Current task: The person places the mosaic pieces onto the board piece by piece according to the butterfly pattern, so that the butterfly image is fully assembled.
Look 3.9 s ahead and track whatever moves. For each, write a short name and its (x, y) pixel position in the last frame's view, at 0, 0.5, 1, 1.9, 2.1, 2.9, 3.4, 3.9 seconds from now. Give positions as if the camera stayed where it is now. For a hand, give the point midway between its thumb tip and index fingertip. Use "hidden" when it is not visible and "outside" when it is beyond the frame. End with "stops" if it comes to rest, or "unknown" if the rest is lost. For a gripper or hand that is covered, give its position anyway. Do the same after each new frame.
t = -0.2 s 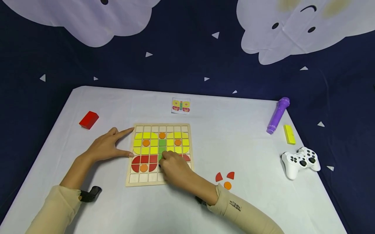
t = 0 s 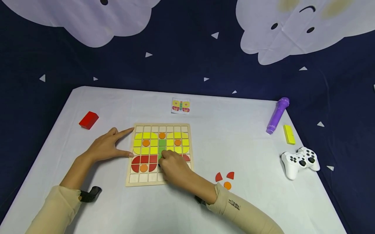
red quarter-circle mosaic piece: (219, 177) (219, 177) (219, 177) (220, 177) (217, 177) (173, 168) stops
right hand: (163, 164) (179, 168) (213, 179) (221, 182) (220, 181) (177, 170) (173, 168) (184, 168)

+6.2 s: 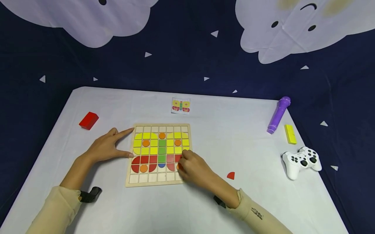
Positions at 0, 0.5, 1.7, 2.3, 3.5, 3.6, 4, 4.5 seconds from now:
red quarter-circle mosaic piece: (231, 175) (231, 175) (231, 175) (232, 175) (230, 173) (230, 172) (226, 173) (198, 168)
right hand: (182, 167) (180, 167) (231, 176) (233, 179) (229, 176) (229, 175) (225, 174) (199, 171)

